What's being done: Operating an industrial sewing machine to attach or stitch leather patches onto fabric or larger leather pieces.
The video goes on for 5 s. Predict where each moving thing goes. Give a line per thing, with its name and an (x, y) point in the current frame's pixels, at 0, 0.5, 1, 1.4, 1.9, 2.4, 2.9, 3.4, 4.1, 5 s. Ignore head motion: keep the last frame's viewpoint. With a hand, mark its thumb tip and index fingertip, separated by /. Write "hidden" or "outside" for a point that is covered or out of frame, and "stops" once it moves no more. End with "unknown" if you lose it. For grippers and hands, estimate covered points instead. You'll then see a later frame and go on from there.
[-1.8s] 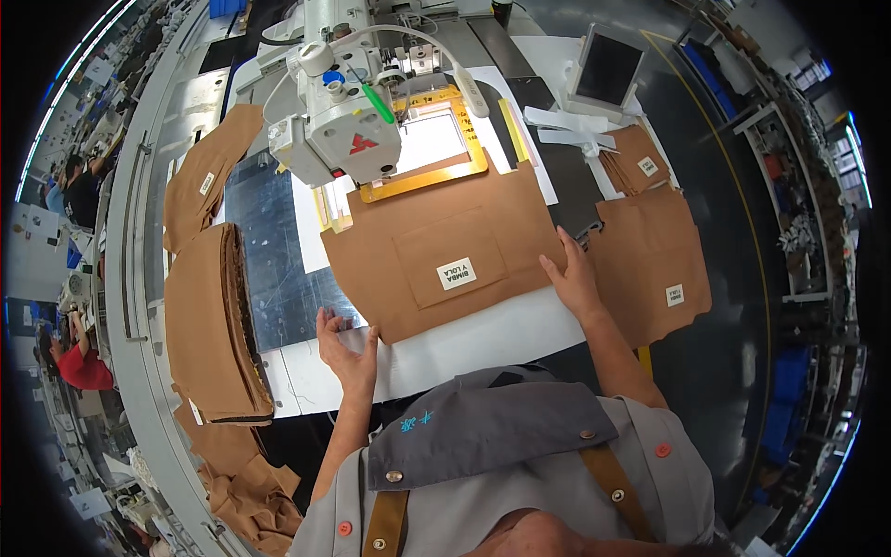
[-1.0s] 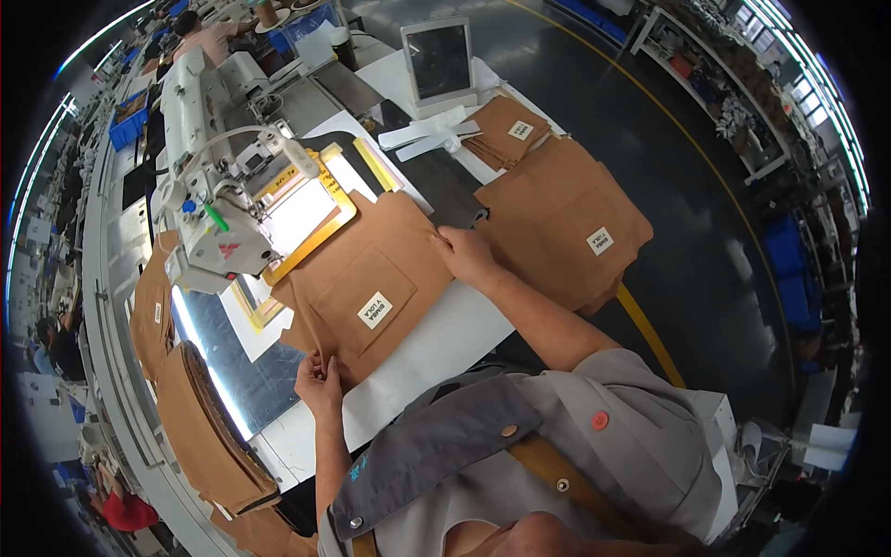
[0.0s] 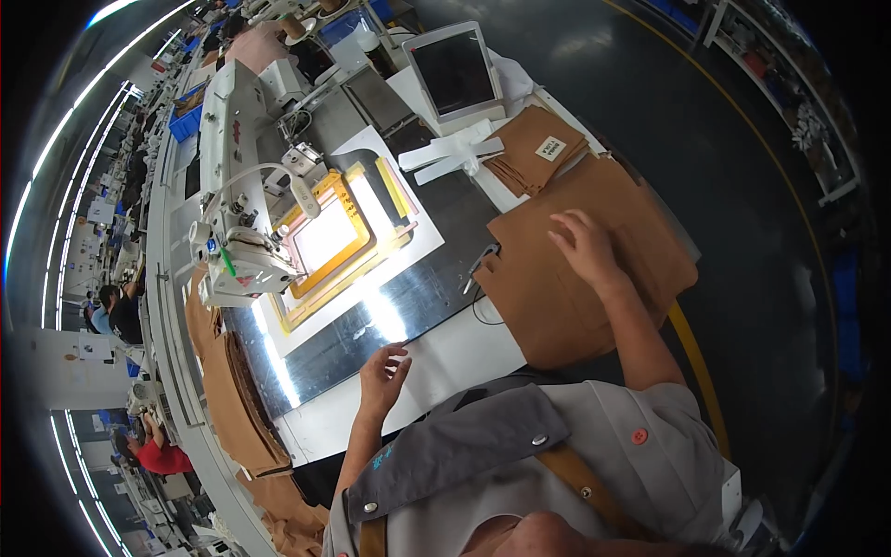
white strip: (457, 160) (463, 159) (393, 230) (351, 283) (345, 281) (348, 273) (341, 255) (339, 250) (327, 231) hidden
left hand: (408, 362)/(403, 354) (370, 404)/(366, 398) (353, 327)/(354, 320) (335, 291)/(335, 289) (358, 314)/(343, 295) (364, 303)/(337, 276) (360, 297)/(330, 272) (357, 293)/(326, 270) (319, 403)/(300, 402) (243, 368)/(242, 369)
right hand: (553, 236)/(555, 220) (437, 180)/(439, 180) (383, 263)/(379, 261) (374, 305)/(365, 283) (369, 298)/(365, 263) (368, 294)/(368, 255) (366, 289)/(360, 248) (366, 279)/(369, 235) (362, 272)/(373, 236) (422, 277)/(427, 240)

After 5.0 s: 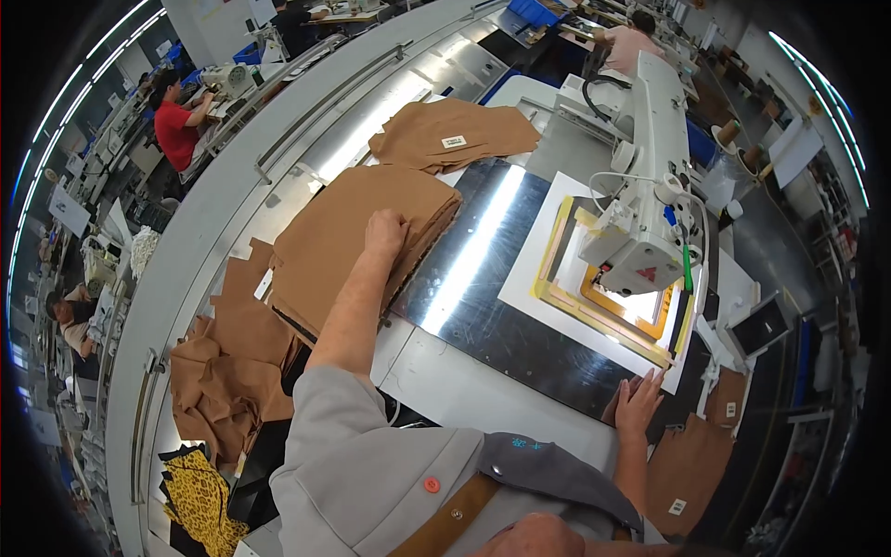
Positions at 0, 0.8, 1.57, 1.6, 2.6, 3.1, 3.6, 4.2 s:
plain brown fabric panel: (348, 244) (534, 339) (573, 397) (571, 396) (581, 348) (604, 304) (605, 300) (613, 297)
left hand: (408, 225)/(403, 224) (557, 410)/(561, 405) (592, 375)/(621, 352) (589, 375)/(614, 355) (542, 251)/(539, 244) (519, 244)/(519, 236) (525, 268)/(525, 258) (557, 333)/(551, 290)
right hand: (626, 384)/(653, 371) (627, 361)/(589, 356) (637, 405)/(634, 396) (637, 400)/(634, 394) (657, 313)/(657, 318) (672, 255)/(670, 260) (684, 320)/(687, 317) (651, 374)/(665, 356)

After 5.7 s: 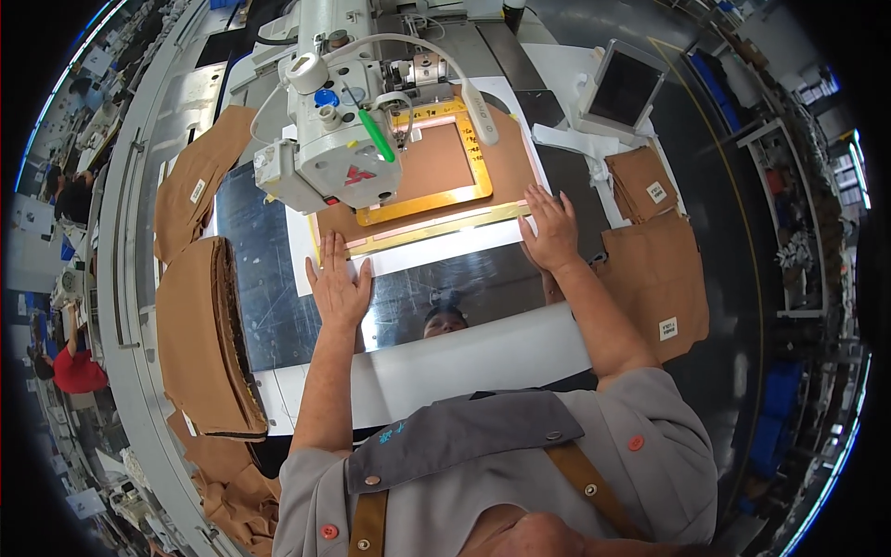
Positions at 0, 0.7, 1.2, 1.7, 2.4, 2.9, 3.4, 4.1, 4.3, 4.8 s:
small brown patch with white label: (642, 182) (642, 182) (642, 182) (642, 182) (640, 180) (642, 181) (545, 238) (472, 239) (467, 222) (429, 168)
left hand: (364, 263)/(337, 234) (342, 269)/(324, 245) (342, 296)/(317, 278) (350, 312)/(326, 294) (370, 327)/(347, 305) (373, 329)/(353, 308) (490, 271)/(481, 254) (432, 277)/(429, 270) (429, 266)/(427, 266) (390, 217)/(394, 225)
right hand: (523, 219)/(528, 193) (507, 223)/(516, 193) (542, 215)/(549, 189) (621, 205)/(628, 194) (625, 197)/(632, 188) (631, 195)/(634, 195) (525, 265)/(531, 261) (435, 214)/(436, 207) (425, 194)/(431, 187) (383, 141)/(386, 138)

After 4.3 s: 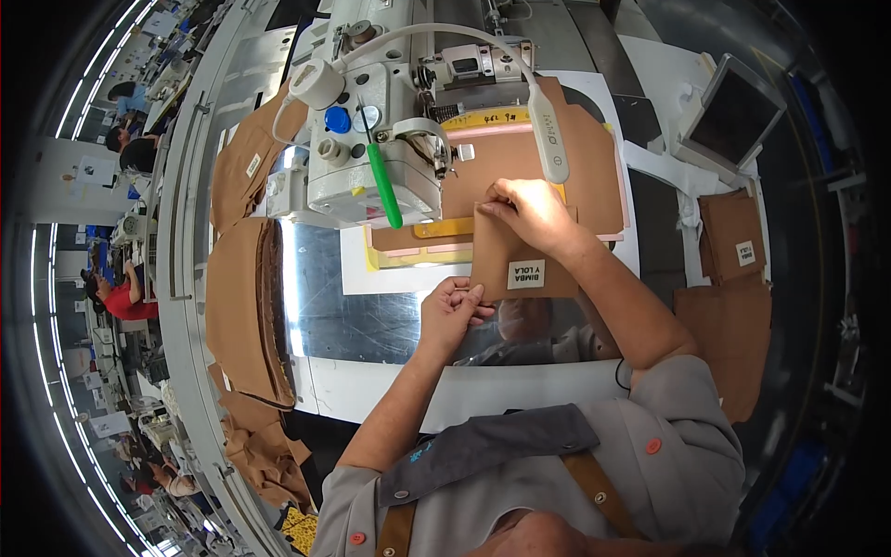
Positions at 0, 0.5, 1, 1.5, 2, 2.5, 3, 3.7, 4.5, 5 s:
small brown patch with white label: (525, 253) (493, 179) (489, 183) (487, 185) (485, 186) (487, 183) stops
left hand: (478, 287)/(478, 284) (445, 226)/(450, 233) (451, 249)/(444, 219) (450, 249)/(442, 216) (446, 249)/(439, 220) (448, 246)/(439, 217) (452, 247)/(440, 217) (478, 258)/(450, 219) stops
right hand: (485, 209)/(493, 200) (447, 136)/(451, 131) (439, 144)/(444, 140) (439, 146)/(442, 141) (445, 152)/(442, 146) (441, 192)/(444, 149) (445, 203)/(443, 147) unknown

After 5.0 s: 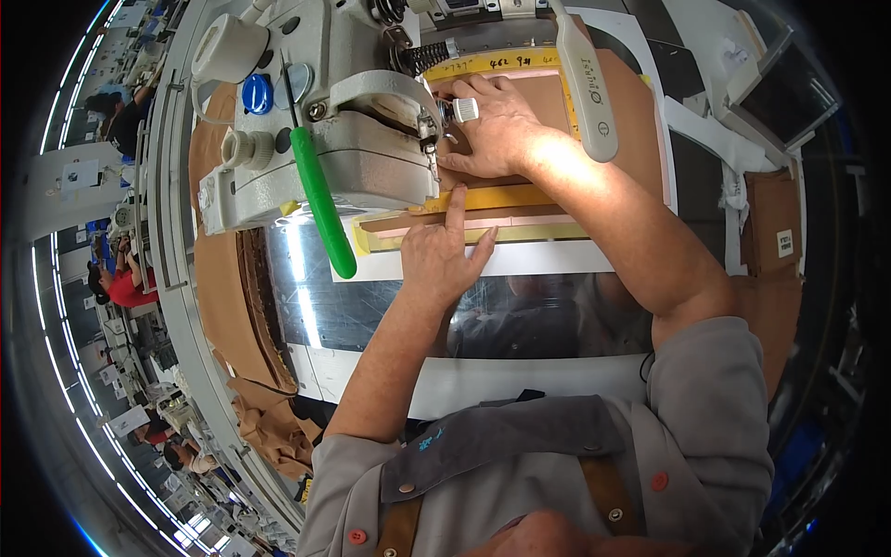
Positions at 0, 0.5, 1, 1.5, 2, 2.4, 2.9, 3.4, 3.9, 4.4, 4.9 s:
small brown patch with white label: (498, 134) (503, 161) (505, 186) (507, 212) (512, 224) stops
left hand: (493, 232)/(460, 183) (476, 256)/(450, 213) (475, 282)/(451, 240) (475, 305)/(455, 264) (474, 280)/(460, 248) (484, 234)/(471, 193) (485, 236)/(468, 189) (483, 236)/(465, 190) (488, 235)/(465, 190) (533, 235)/(514, 186) (540, 251)/(540, 189)
right hand: (448, 156)/(452, 111) (450, 157)/(449, 127) (459, 187)/(448, 151) (463, 215)/(453, 181) (467, 225)/(457, 191) (562, 185)/(573, 157) (559, 174)/(567, 167) (558, 171)/(569, 171) (564, 171)/(577, 175) (563, 172)/(578, 175) (569, 178)/(574, 175)

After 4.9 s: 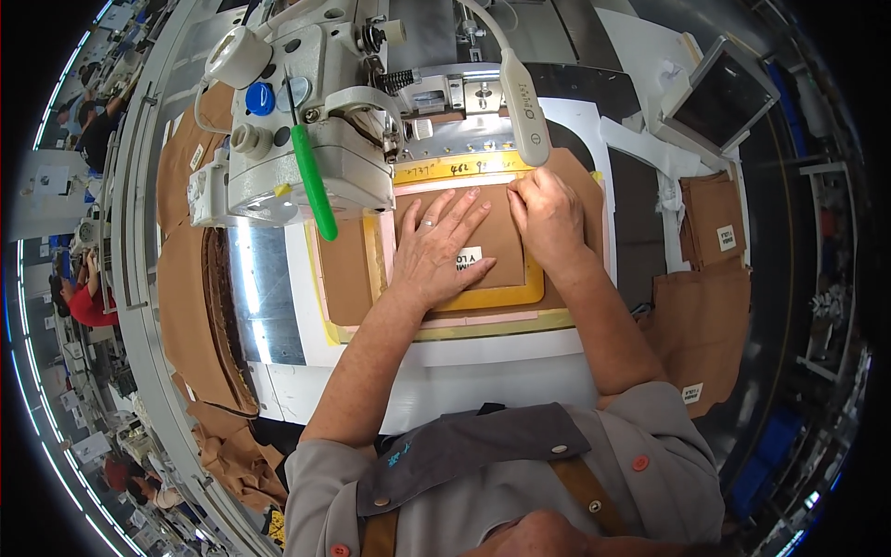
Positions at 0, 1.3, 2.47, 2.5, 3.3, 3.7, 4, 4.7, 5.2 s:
small brown patch with white label: (461, 238) (452, 243) (445, 241) (444, 241) (409, 244) (391, 245) (375, 248) (353, 252) (352, 257)
left hand: (486, 264)/(484, 206) (418, 252)/(403, 212) (407, 250)/(395, 214) (405, 249)/(393, 214) (371, 252)/(353, 219) (354, 251)/(337, 221) (340, 252)/(325, 225) (338, 248)/(328, 220) (395, 249)/(396, 213)
right hand: (511, 196)/(515, 192) (433, 235)/(431, 193) (423, 236)/(417, 194) (422, 236)/(416, 195) (447, 233)/(450, 194) (433, 239)/(442, 204) (420, 242)/(426, 207) (398, 245)/(400, 211) (422, 263)/(411, 231)

